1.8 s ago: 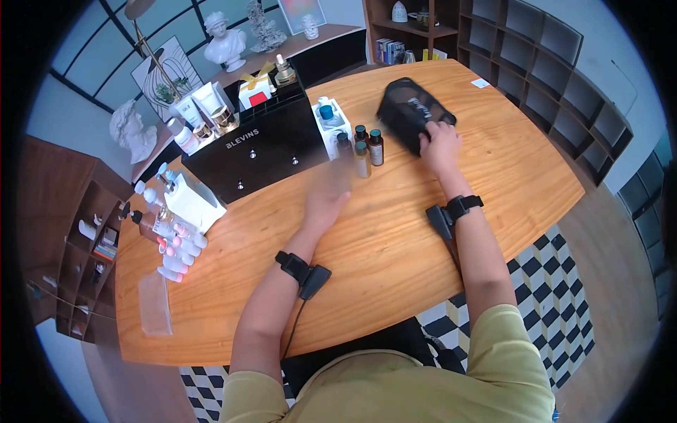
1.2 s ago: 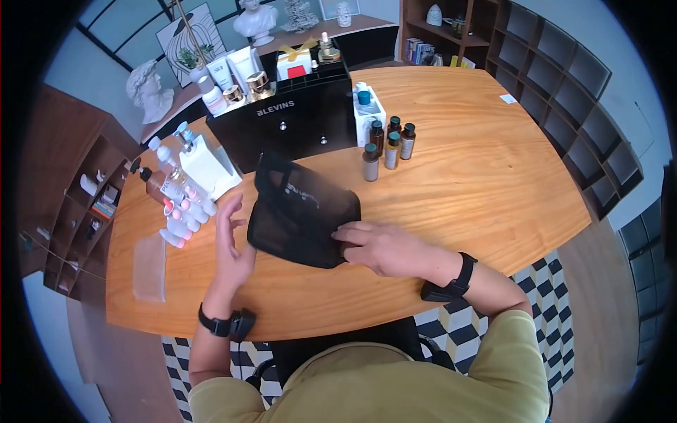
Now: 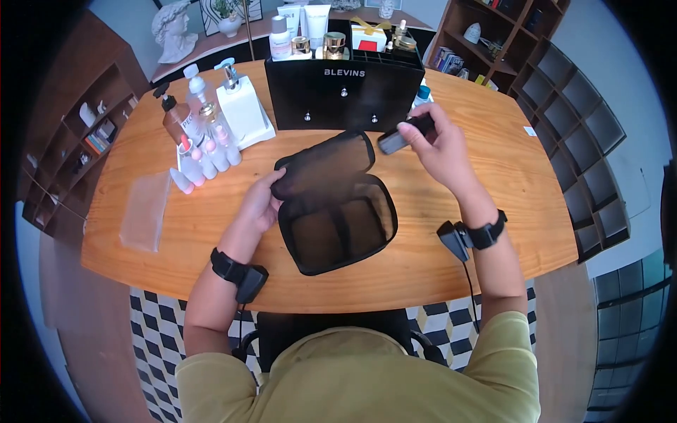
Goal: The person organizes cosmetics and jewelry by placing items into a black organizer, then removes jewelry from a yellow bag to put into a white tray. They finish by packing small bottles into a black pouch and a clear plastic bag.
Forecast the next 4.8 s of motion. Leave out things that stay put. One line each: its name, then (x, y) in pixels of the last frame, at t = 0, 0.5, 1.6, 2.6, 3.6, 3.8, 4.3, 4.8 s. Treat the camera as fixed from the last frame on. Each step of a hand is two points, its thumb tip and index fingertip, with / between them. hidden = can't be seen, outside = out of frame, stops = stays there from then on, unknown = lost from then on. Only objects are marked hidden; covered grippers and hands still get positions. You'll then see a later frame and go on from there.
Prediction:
small grey-label bottle with teal cap: (400, 137) (311, 240) (305, 241) stops
small yellowish bottle with teal cap: (437, 148) (437, 148) (325, 244) (328, 238) stops
small amber bottle: (423, 131) (423, 131) (423, 131) (368, 203) (341, 226) stops
small amber bottle: (439, 130) (439, 130) (439, 130) (439, 130) (424, 111) (376, 209) (358, 230) (358, 230)
small dark bottle with grey label: (449, 145) (449, 145) (449, 145) (449, 145) (449, 145) (449, 145) (449, 145) (427, 124)
right hand: (394, 137)/(407, 126) (313, 214)/(324, 206) (319, 220)/(324, 216) (364, 178)/(372, 175) (432, 101)/(435, 103) (373, 184)/(375, 180) (428, 126)/(439, 122) (431, 120)/(439, 116)

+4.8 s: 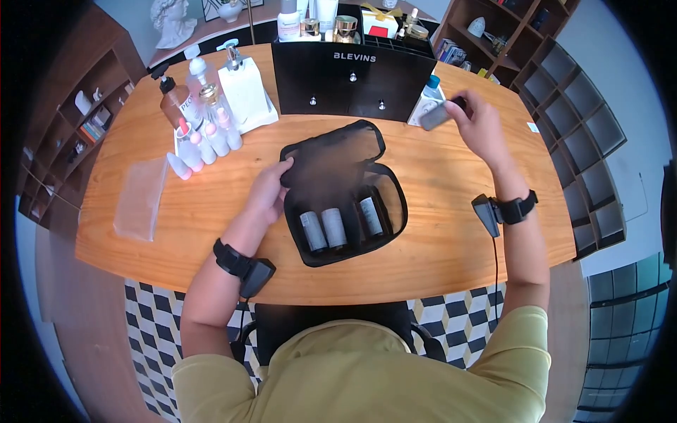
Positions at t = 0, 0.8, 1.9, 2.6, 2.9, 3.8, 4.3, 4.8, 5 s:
black mesh zip pouch: (344, 203) (339, 206) (357, 224) (368, 227) (369, 229) (370, 231) (377, 227) stops
small dark bottle with grey label: (439, 114) (325, 239) hidden hidden hidden hidden hidden hidden hidden
left hand: (290, 160)/(303, 161) (290, 159)/(301, 161) (350, 190)/(350, 176) (391, 178)/(381, 174) (392, 180)/(383, 176) (401, 264)/(412, 254) (402, 254)/(407, 248) (333, 271)/(338, 268) (297, 261)/(296, 258)
right hand: (444, 110)/(452, 107) (320, 213)/(330, 204) (367, 169)/(369, 169) (420, 188)/(425, 187) (423, 229)/(428, 229) (420, 248)/(415, 253) (407, 223)/(412, 245) (412, 224)/(413, 245) (410, 226)/(417, 239)

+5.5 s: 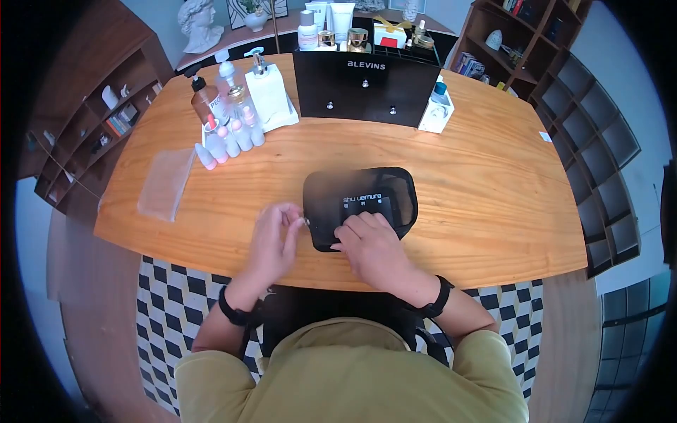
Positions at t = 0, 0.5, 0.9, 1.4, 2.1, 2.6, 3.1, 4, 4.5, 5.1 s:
black mesh zip pouch: (360, 207) (360, 207) (450, 185) (498, 144) (473, 119) (470, 113) stops
small clear cup with white rim: hidden hidden hidden hidden hidden hidden hidden (261, 172) (255, 149) (222, 74)
small red-handled dropper: (210, 121) (210, 121) (210, 121) (210, 121) (210, 121) (210, 121) (210, 121) (237, 138) (257, 151) (220, 61)
left hand: (297, 220)/(294, 211) (297, 182)/(297, 174) (340, 180)/(343, 176) (342, 187)/(347, 189) (343, 189)/(348, 191) (329, 185)/(332, 182) (210, 126)/(200, 124) (271, 180)/(262, 155) (260, 157)/(248, 139) (225, 77)/(218, 80)
right hand: (340, 248)/(341, 237) (351, 246)/(349, 238) (440, 202)/(438, 196) (500, 155)/(498, 146) (471, 128)/(470, 116) (335, 175)/(345, 194) (337, 173)/(350, 191) (336, 177)/(351, 192) (336, 179)/(352, 193) (205, 44)/(214, 47)

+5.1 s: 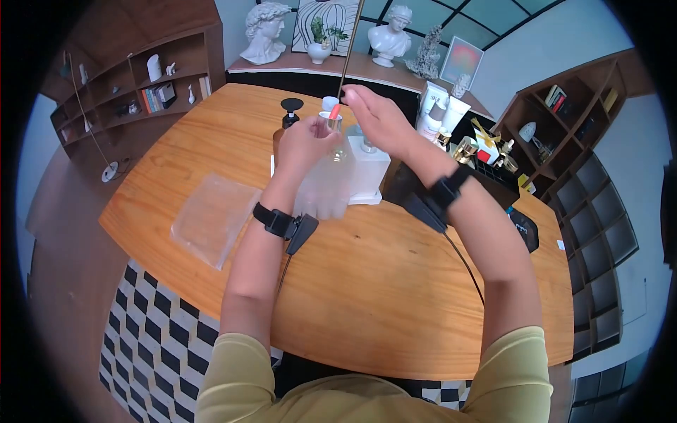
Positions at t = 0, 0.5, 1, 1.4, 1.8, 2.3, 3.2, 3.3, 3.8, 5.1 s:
small clear cup with white rim: (330, 128) (335, 121) (333, 121) (335, 120) (332, 120) (351, 126) (414, 257) stops
small red-handled dropper: (334, 112) (339, 108) hidden hidden hidden (360, 113) (420, 254) stops
left hand: (338, 136)/(325, 133) (343, 130)/(326, 124) (344, 129)/(326, 122) (344, 128)/(326, 122) (344, 128)/(326, 120) (361, 142)/(343, 129) (404, 262)/(397, 237) (385, 241)/(374, 220) (293, 200)/(286, 193) (287, 221)/(273, 207)
right hand: (351, 96)/(348, 100) (331, 79)/(335, 95) (321, 85)/(334, 100) (324, 84)/(339, 105) (323, 84)/(338, 102) (388, 265)/(389, 259) (415, 281)/(412, 284) stops

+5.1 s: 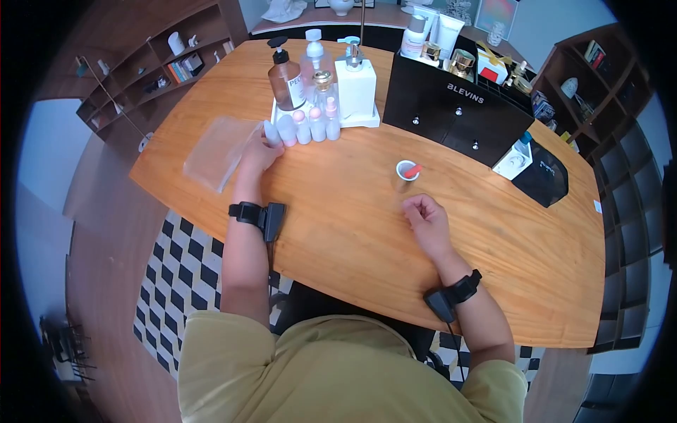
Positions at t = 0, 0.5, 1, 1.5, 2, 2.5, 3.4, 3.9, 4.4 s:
frosted travel squeeze bottle: (271, 132) (271, 132) (321, 134) (406, 216) (398, 238) (396, 248) (393, 232) stops
pink bottle cap: hidden hidden (352, 135) (431, 214) (409, 234) (407, 245) (409, 226) (414, 223) (413, 221)
left hand: (282, 145)/(272, 134) (284, 144)/(271, 136) (343, 150)/(337, 130) (405, 233)/(410, 206) (403, 252)/(406, 244) (399, 271)/(407, 261) (407, 243)/(407, 239) stops
right hand: (406, 204)/(404, 208) (406, 205)/(404, 209) (410, 200)/(402, 208) (413, 204)/(424, 219) (390, 226)/(416, 240) (389, 246)/(411, 249) (397, 233)/(411, 225) (393, 233)/(411, 214) (394, 232)/(412, 209)

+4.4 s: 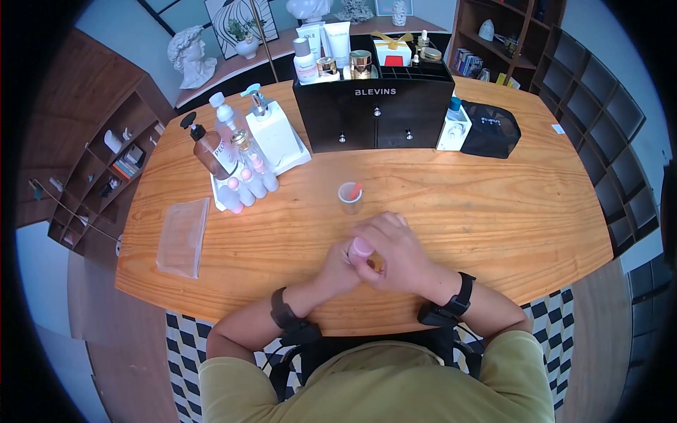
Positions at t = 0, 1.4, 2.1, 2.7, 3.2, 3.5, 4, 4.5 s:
small red-handled dropper: (354, 191) (354, 191) (354, 191) (356, 187) (361, 182) (359, 185) (363, 178) (372, 172)
frosted travel squeeze bottle: (354, 255) (356, 252) (321, 218) stops
pink bottle cap: (361, 246) (371, 221) (394, 194) hidden hidden hidden hidden (395, 195)
left hand: (378, 264)/(376, 256) (373, 258)/(366, 256) (344, 216)/(332, 216) (344, 216)/(332, 218) (346, 216)/(332, 219) (344, 216)/(332, 219) stops
right hand: (352, 261)/(359, 233) (365, 236)/(373, 213) (383, 194)/(391, 177) (360, 187)/(356, 186) (366, 177)/(366, 179) (363, 180)/(363, 184) (367, 171)/(370, 173) (383, 158)/(382, 164)

